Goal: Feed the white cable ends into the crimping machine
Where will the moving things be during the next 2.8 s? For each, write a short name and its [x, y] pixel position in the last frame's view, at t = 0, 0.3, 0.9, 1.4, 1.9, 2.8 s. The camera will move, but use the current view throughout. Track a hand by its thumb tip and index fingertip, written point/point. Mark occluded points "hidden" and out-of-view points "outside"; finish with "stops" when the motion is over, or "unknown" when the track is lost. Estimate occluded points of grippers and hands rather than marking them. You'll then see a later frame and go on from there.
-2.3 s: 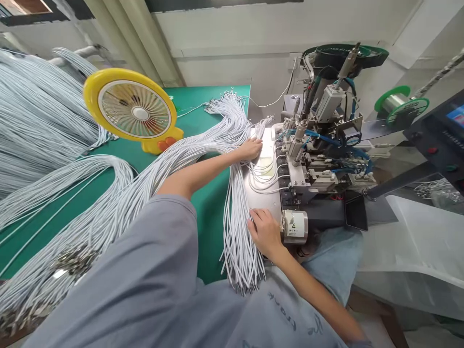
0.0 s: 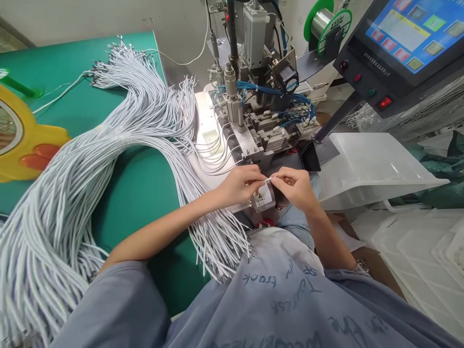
single white cable: [264, 181] [265, 179] [258, 170] stops
left hand: [266, 182]/[270, 186] [264, 181]/[266, 185] [254, 173]/[255, 177] [249, 174]/[251, 176] [248, 176]/[255, 173] [249, 177]/[255, 172]
right hand: [271, 179]/[268, 183] [270, 176]/[267, 182] [267, 170]/[263, 172] [261, 167]/[261, 170] stops

